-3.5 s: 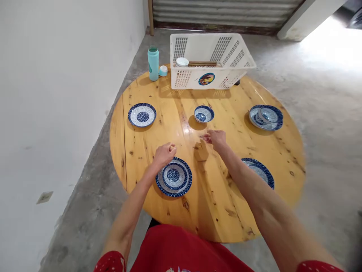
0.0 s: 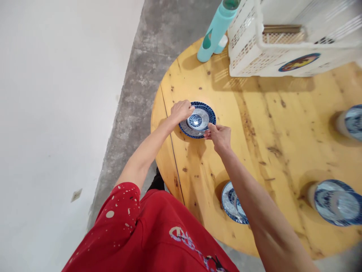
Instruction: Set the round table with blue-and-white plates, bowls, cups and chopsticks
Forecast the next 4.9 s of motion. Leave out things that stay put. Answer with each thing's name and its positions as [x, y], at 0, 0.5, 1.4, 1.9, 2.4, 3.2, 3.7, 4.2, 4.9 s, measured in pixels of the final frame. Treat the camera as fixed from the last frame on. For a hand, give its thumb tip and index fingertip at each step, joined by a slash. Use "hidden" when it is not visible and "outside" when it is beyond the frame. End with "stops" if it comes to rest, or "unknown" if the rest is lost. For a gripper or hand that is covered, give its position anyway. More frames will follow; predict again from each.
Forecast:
blue-and-white patterned bowl: [199, 119] [207, 117] stops
right hand: [209, 125]/[208, 130] [223, 188]/[212, 188] outside outside outside outside unknown

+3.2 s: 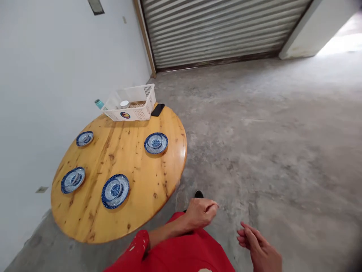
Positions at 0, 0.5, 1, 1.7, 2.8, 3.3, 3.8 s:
small white dish: [124, 104] [124, 104] [124, 104] [124, 104] [128, 106] [122, 102] [115, 97]
left hand: [217, 206]/[220, 211] [241, 149]/[242, 154] [208, 118]/[212, 120] [167, 109]/[170, 110] unknown

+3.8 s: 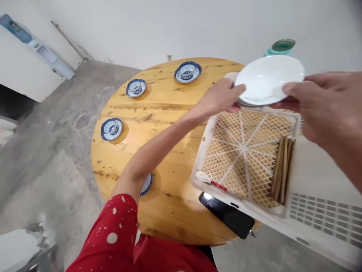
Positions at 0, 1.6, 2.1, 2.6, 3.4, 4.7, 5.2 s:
small white dish: [269, 79] [171, 120] [166, 120] [165, 118] [160, 203] [153, 200] [157, 193]
left hand: [239, 81]/[240, 98] [167, 122]/[168, 125] [160, 121]/[160, 119] [156, 117]/[159, 116] [116, 164]/[120, 165] unknown

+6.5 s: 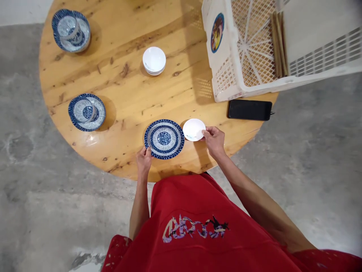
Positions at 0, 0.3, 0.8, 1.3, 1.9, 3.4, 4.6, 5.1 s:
small white dish: [194, 129] [195, 138] [196, 133] [195, 136] stops
small white dish: [154, 59] [154, 59] [154, 59] [154, 59] [154, 59] [129, 107] [114, 132] [113, 133]
left hand: [151, 147]/[149, 155] [150, 147]/[149, 155] [151, 147]/[150, 154] [134, 149]/[139, 150] [127, 139]/[132, 142] [126, 115]/[126, 107] [93, 170]/[98, 166] [98, 159]/[102, 155]
right hand: [202, 131]/[203, 131] [203, 138]/[204, 139] [205, 133]/[204, 133] [212, 141]/[212, 141] [179, 91]/[178, 92] [144, 106]/[141, 105] [126, 133]/[126, 133] [127, 127]/[127, 128]

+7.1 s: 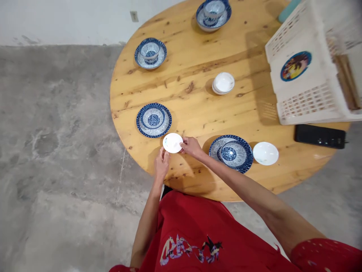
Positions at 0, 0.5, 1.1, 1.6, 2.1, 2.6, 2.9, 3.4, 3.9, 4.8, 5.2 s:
small white dish: [224, 82] [224, 82] [222, 83] [223, 84] [218, 76] [165, 79] [192, 92] [235, 157] [175, 155] [121, 88] [125, 85]
left hand: [167, 152]/[168, 148] [161, 153]/[160, 151] [157, 155]/[157, 155] [150, 152]/[152, 152] [117, 134]/[121, 134] [104, 125]/[110, 126] [115, 139]/[120, 140] [122, 146]/[126, 146] [119, 120]/[122, 122] [139, 61]/[140, 65] [140, 59]/[139, 61]
right hand: [181, 145]/[178, 146] [197, 119]/[195, 123] [222, 92]/[221, 95] [229, 94]/[228, 95] [224, 90]/[221, 89] [176, 88]/[173, 90] [201, 101]/[197, 104] [240, 170]/[234, 174] [182, 161]/[181, 169] [128, 97]/[127, 110] [131, 95]/[130, 105]

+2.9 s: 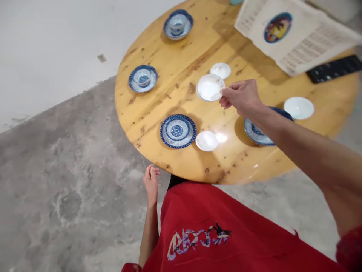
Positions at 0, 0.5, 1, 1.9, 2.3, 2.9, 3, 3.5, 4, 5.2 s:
small white dish: [211, 88] [305, 124] [239, 152] [135, 111] [135, 107] [132, 102] [131, 100] [135, 101] [137, 105] [139, 97]
left hand: [151, 167]/[154, 165] [163, 170]/[163, 168] [147, 147]/[150, 147] [132, 88]/[134, 91] [132, 86]/[132, 89] [131, 83]/[131, 86] [131, 83]/[131, 86] [129, 83]/[130, 88] [120, 108]/[123, 110] [137, 103]/[141, 106]
right hand: [220, 91]/[218, 95] [304, 133]/[303, 139] [241, 153]/[240, 162] [151, 122]/[155, 134] [150, 119]/[153, 129] [148, 114]/[150, 123] [148, 112]/[150, 121] [148, 114]/[148, 122] [149, 116]/[148, 120] [149, 107]/[148, 110]

